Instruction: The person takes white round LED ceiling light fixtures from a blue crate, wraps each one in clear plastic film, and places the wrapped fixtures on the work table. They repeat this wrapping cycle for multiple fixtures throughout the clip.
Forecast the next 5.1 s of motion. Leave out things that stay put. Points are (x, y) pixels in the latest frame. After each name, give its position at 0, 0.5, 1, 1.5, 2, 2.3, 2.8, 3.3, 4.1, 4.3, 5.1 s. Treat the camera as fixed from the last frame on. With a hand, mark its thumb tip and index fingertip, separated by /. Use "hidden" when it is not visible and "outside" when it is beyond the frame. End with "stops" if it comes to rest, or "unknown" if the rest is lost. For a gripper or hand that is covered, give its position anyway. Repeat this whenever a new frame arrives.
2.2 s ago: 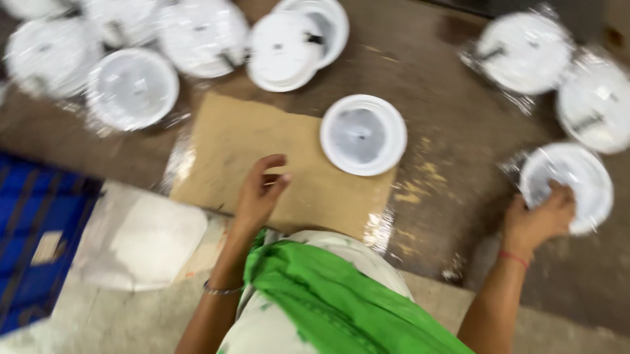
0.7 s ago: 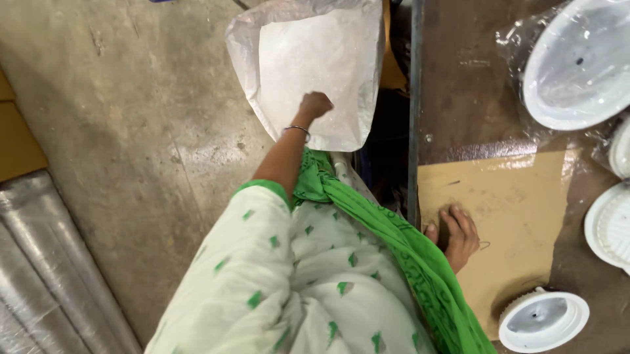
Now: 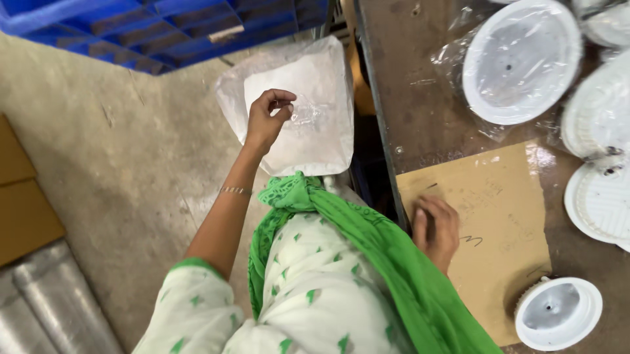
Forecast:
white round light fixture: (558, 313) (558, 313) (558, 313) (558, 313) (558, 313) (558, 313) (558, 313) (564, 313) (538, 314) (530, 309) (475, 283)
clear plastic bag: (308, 114) (383, 155) (488, 230) (525, 303) (462, 216) (460, 210) (456, 217) (464, 211) (475, 212) (475, 214) (503, 235)
left hand: (295, 106)/(296, 95) (343, 138)/(381, 112) (447, 301)/(516, 324) (469, 335)/(497, 338) (435, 161)/(432, 157) (433, 161)/(451, 154) (473, 221)/(493, 181) (452, 256)/(493, 241) (473, 248)/(505, 237) (477, 251)/(508, 242) (510, 292)/(527, 277)
right hand: (419, 209)/(422, 200) (423, 201)/(419, 200) (472, 236)/(491, 212) (504, 279)/(547, 238) (440, 235)/(501, 216) (443, 240)/(481, 225) (454, 292)/(466, 281) (536, 340)/(547, 336) (527, 347)/(533, 338) (522, 343)/(525, 334) (484, 316)/(484, 304)

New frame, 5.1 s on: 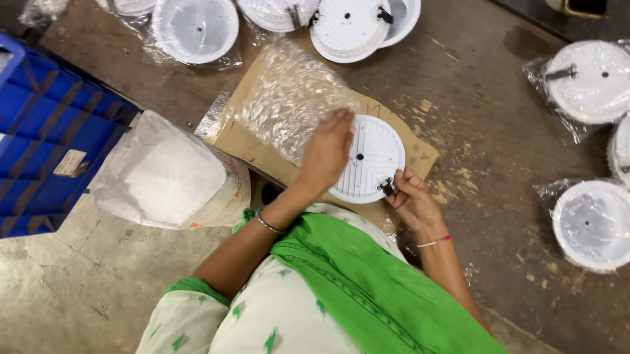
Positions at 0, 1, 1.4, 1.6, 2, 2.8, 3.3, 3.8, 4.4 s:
white round light fixture: (362, 158) (348, 126) (349, 122) (353, 127) (351, 179) (356, 189) (358, 193) (366, 196) (368, 195)
clear plastic bag: (290, 101) (347, 133) (350, 126) (371, 133) (362, 158) (359, 172) (361, 181) (370, 185) (372, 187)
left hand: (348, 132)/(349, 113) (329, 187)/(346, 128) (357, 161)/(373, 151) (343, 133)/(361, 117) (346, 124)/(354, 122) (351, 133)/(358, 134) (349, 150)/(358, 141) (374, 194)/(370, 163) (372, 195)/(370, 161)
right hand: (398, 175)/(390, 167) (376, 153)/(382, 151) (375, 162)/(372, 148) (451, 163)/(440, 153) (389, 151)/(386, 136) (366, 169)/(367, 155) (369, 167)/(371, 158) (379, 165)/(370, 153) (384, 164)/(370, 155)

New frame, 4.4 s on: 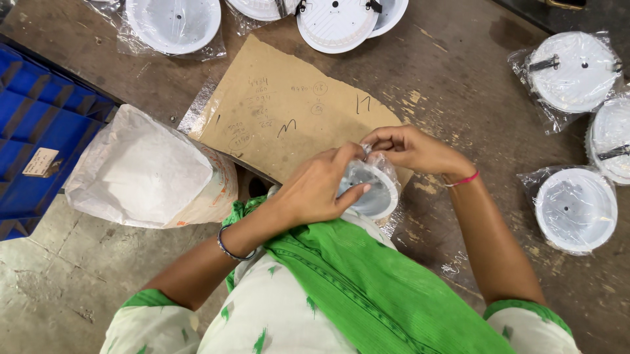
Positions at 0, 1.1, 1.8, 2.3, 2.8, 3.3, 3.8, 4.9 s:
white round light fixture: (360, 189) (358, 191) (348, 191) (342, 186) (289, 83) (164, 25) (164, 2) outside
clear plastic bag: (364, 180) (361, 182) (350, 184) (342, 182) (288, 79) (163, 25) (164, 4) (169, 3)
left hand: (365, 189)/(362, 155) (365, 171)/(372, 148) (347, 159)/(347, 152) (345, 146)/(350, 138) (246, 87)/(259, 88) (154, 29)/(136, 10) (164, 12)/outside (143, 47)/(105, 27)
right hand: (375, 157)/(360, 147) (382, 160)/(364, 146) (366, 161)/(358, 152) (354, 170)/(352, 144) (338, 92)/(324, 78) (221, 47)/(234, 19) (208, 20)/outside (360, 45)/(379, 56)

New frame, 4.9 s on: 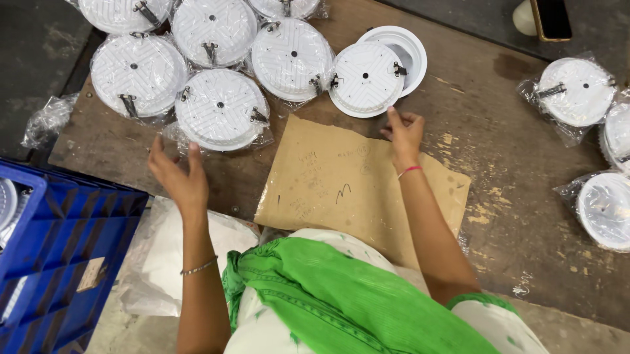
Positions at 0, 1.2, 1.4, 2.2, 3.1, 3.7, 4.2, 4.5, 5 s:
clear plastic bag: hidden hidden hidden hidden (214, 224) (360, 206) (345, 169) (330, 166) (344, 166)
left hand: (195, 147)/(157, 137) (162, 278)/(144, 286) (199, 264)/(191, 267) (206, 209)/(207, 206) (211, 242)/(209, 231) (427, 270)/(430, 253) (288, 172)/(292, 179) (272, 173)/(266, 164) (329, 150)/(311, 122)

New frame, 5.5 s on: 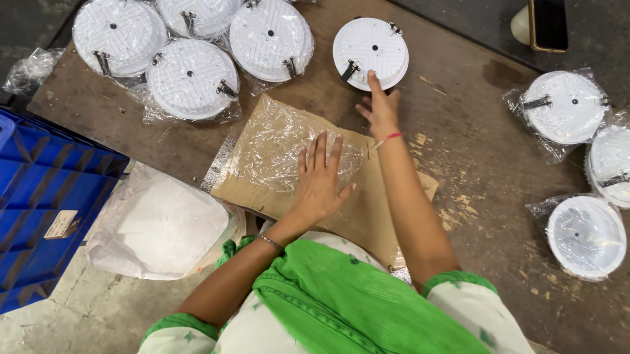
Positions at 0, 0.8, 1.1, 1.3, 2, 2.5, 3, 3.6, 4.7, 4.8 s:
white round light fixture: (370, 54) (383, 54) (384, 69) (398, 97) (356, 191) (335, 163) (322, 158) (327, 153) (335, 210) (335, 211)
clear plastic bag: (290, 146) (291, 144) (291, 143) (292, 142) (300, 139) (320, 155) (330, 157) (338, 157) (344, 196) (343, 196)
left hand: (354, 186)/(336, 134) (330, 178)/(326, 137) (323, 171)/(327, 135) (320, 162)/(324, 134) (352, 178)/(354, 151) (379, 199)/(386, 179) (335, 222)/(335, 165) (337, 186)/(356, 178) (335, 178)/(319, 127) (335, 178)/(318, 126)
right hand: (371, 63)/(382, 76) (381, 62)/(395, 69) (393, 72)/(396, 70) (419, 107)/(422, 93) (391, 186)/(383, 176) (382, 172)/(369, 164) (352, 171)/(366, 147) (401, 202)/(407, 189) (357, 188)/(345, 174) (354, 189)/(342, 176)

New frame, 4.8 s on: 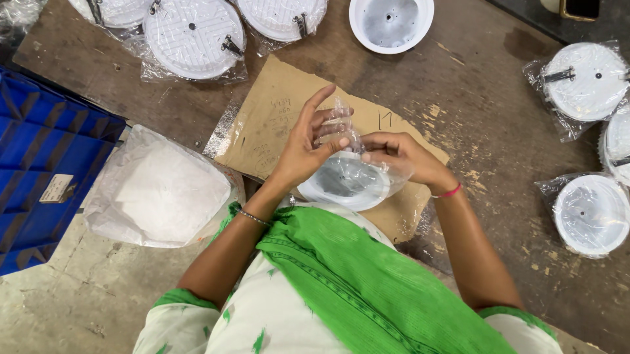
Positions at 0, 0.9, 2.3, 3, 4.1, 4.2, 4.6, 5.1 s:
white round light fixture: (345, 180) (351, 189) (355, 191) (347, 192) (347, 186) (349, 183) (364, 135) (286, 101)
clear plastic bag: (354, 165) (356, 178) (360, 179) (350, 184) (350, 180) (350, 179) (361, 133) (285, 100)
left hand: (348, 144)/(331, 88) (348, 155)/(358, 147) (363, 184)/(359, 165) (336, 164)/(347, 161) (353, 165)/(346, 150) (352, 160)/(348, 146) (306, 142)/(294, 108) (247, 115)/(249, 104)
right hand: (365, 158)/(352, 144) (362, 163)/(358, 155) (371, 171)/(357, 155) (361, 166)/(352, 157) (371, 167)/(361, 151) (370, 166)/(368, 147) (391, 117)/(387, 111) (322, 90)/(320, 80)

